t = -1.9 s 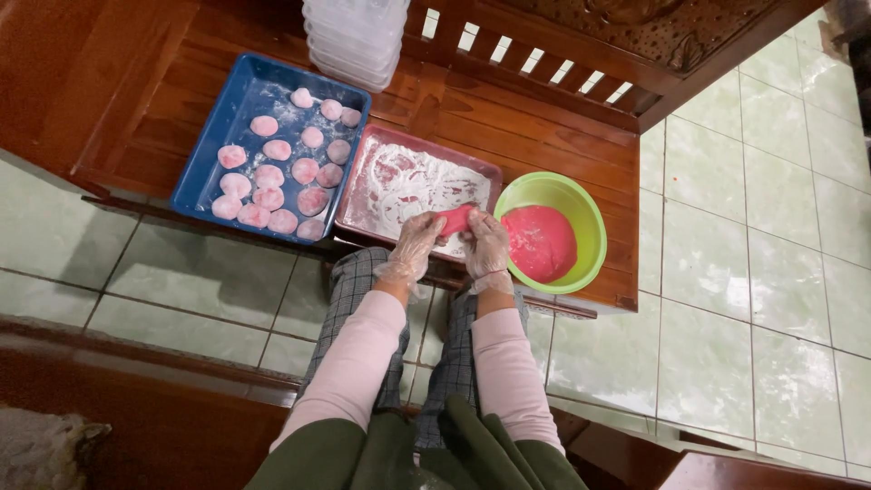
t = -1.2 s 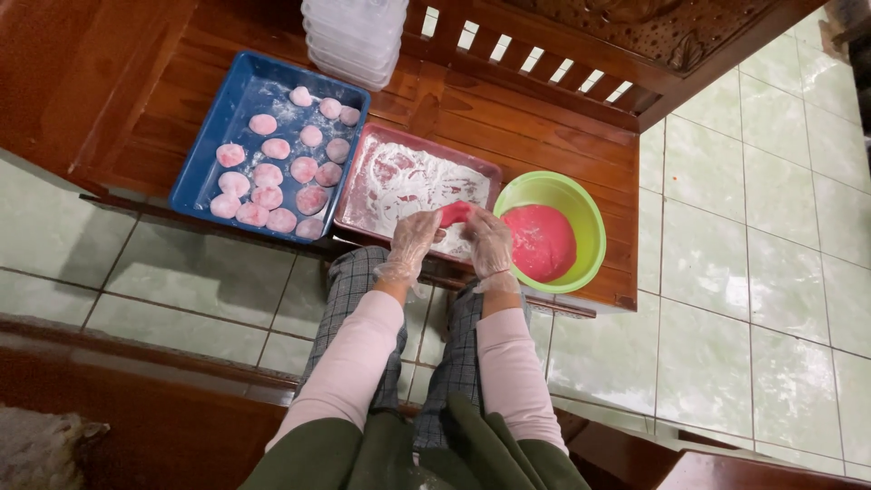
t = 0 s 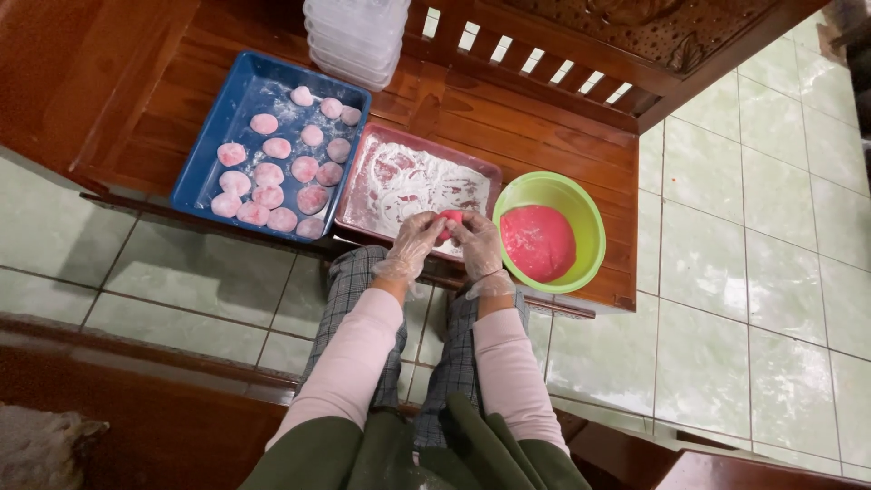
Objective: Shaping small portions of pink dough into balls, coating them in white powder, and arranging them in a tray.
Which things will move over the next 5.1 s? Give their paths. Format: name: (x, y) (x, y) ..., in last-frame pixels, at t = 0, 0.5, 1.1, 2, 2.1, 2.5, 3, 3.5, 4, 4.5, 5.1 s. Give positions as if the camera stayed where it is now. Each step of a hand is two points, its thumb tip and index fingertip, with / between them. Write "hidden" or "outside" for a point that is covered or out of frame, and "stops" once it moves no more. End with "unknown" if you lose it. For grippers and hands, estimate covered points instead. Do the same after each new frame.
left hand: (448, 215)/(450, 228) (458, 221)/(456, 234) (445, 209)/(451, 229) (447, 216)/(440, 199) (453, 221)/(450, 205) (444, 217)/(443, 212) (425, 209)/(431, 211) (435, 210)/(437, 214) (442, 213)/(447, 208) (454, 219)/(450, 218) (433, 211)/(434, 212)
right hand: (445, 219)/(450, 212) (481, 209)/(482, 211) (455, 207)/(454, 208) (452, 218)/(453, 209) (450, 221)/(452, 213) (461, 211)/(459, 210) (491, 206)/(492, 218) (453, 218)/(454, 202) (440, 221)/(455, 200) (445, 215)/(445, 209) (480, 209)/(482, 214)

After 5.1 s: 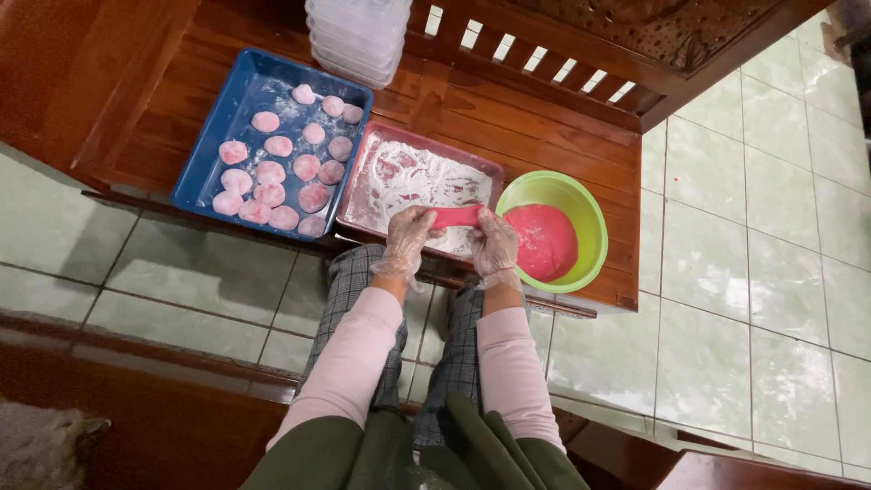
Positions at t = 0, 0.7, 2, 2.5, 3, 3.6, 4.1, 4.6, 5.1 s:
left hand: (434, 211)/(435, 212) (446, 211)/(442, 213) (453, 221)/(452, 227) (445, 217)/(446, 222) (457, 220)/(452, 226) (465, 223)/(462, 218) (449, 216)/(448, 213) (430, 210)/(433, 211) (439, 210)/(442, 213)
right hand: (481, 208)/(483, 214) (452, 214)/(454, 203) (457, 208)/(454, 209) (487, 206)/(494, 219) (461, 214)/(462, 204) (450, 218)/(462, 206) (445, 221)/(454, 207) (480, 207)/(482, 214) (460, 218)/(460, 206)

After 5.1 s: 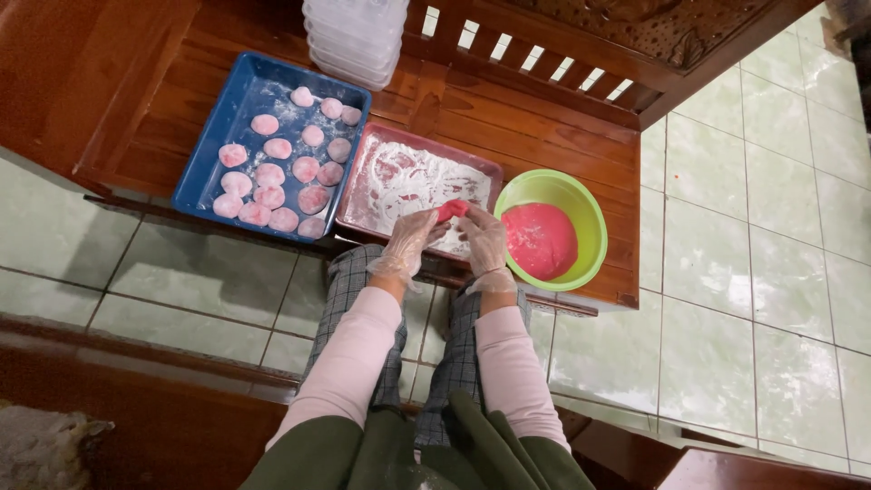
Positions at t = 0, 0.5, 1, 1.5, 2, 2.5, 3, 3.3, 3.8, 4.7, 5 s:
left hand: (437, 209)/(440, 213) (451, 215)/(445, 213) (450, 218)/(448, 227) (451, 219)/(451, 223) (445, 225)/(445, 230) (442, 206)/(443, 217) (441, 212)/(438, 211) (451, 216)/(446, 200) (437, 212)/(437, 211) stops
right hand: (459, 218)/(458, 206) (438, 227)/(464, 193) (449, 213)/(448, 210) (481, 207)/(479, 211) (482, 205)/(485, 214) (442, 216)/(451, 205) (433, 218)/(445, 206) (440, 219)/(452, 197) (449, 215)/(452, 209) (455, 213)/(465, 201) (457, 216)/(458, 198)

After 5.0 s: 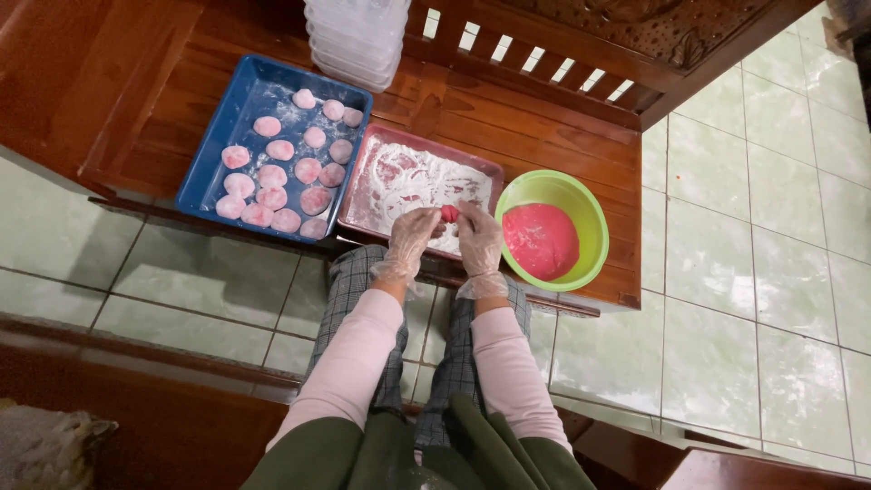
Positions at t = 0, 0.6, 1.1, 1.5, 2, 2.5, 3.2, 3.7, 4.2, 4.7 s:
left hand: (439, 212)/(439, 211) (448, 214)/(442, 221) (446, 223)/(441, 219) (435, 221)/(440, 221) (424, 204)/(430, 209) (438, 203)/(439, 205) (455, 220)/(449, 209) (458, 228)/(457, 202) (457, 224)/(456, 215) (432, 213)/(435, 210)
right hand: (458, 218)/(458, 200) (430, 232)/(450, 202) (437, 229)/(444, 219) (450, 222)/(456, 226) (477, 213)/(483, 222) (462, 213)/(472, 207) (441, 224)/(451, 213) (446, 227)/(453, 212) (453, 224)/(458, 213) (471, 219)/(483, 219)

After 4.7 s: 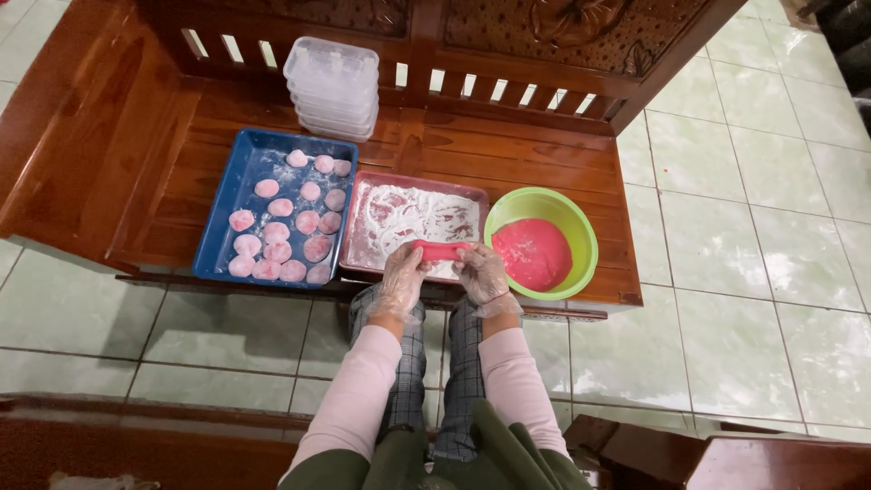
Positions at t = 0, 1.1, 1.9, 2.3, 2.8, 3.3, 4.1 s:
left hand: (422, 248)/(425, 245) (443, 251)/(434, 243) (447, 252)/(446, 255) (427, 247)/(430, 251) (429, 245)/(431, 246) (438, 247)/(445, 247) (433, 249)/(435, 245)
right hand: (455, 250)/(466, 248) (436, 256)/(451, 236) (439, 245)/(437, 244) (461, 237)/(466, 245) (460, 239)/(464, 242) (444, 248)/(453, 234) (430, 258)/(436, 241)

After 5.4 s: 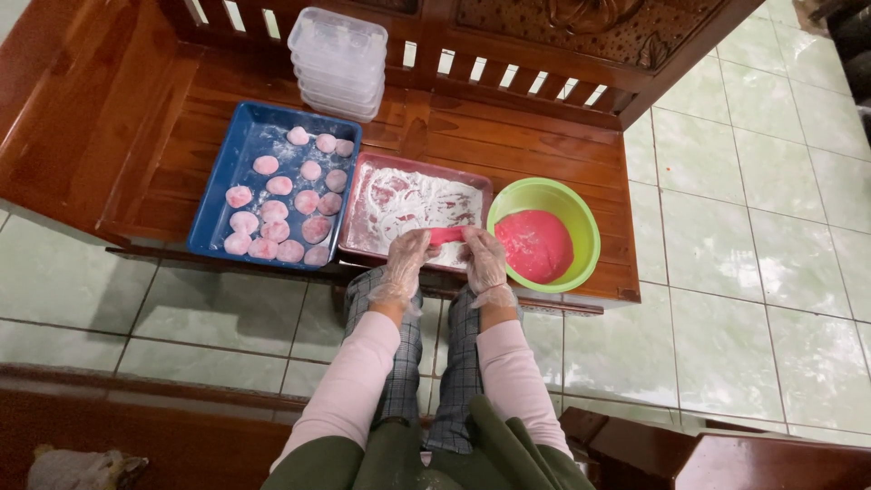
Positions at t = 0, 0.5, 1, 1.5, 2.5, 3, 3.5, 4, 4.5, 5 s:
left hand: (429, 230)/(430, 232) (441, 250)/(447, 239) (445, 240)/(443, 234) (431, 237)/(434, 234) (431, 233)/(432, 230) (437, 234)/(437, 234) (447, 242)/(445, 243) (434, 238)/(436, 244) (427, 233)/(431, 238) (442, 238)/(443, 236)
right hand: (467, 228)/(468, 231) (439, 237)/(452, 224) (437, 236)/(442, 227) (463, 229)/(461, 233) (452, 238)/(449, 225) (428, 251)/(458, 212) (429, 248)/(435, 237) (451, 234)/(453, 238) (473, 229)/(479, 237) (453, 241)/(449, 228)

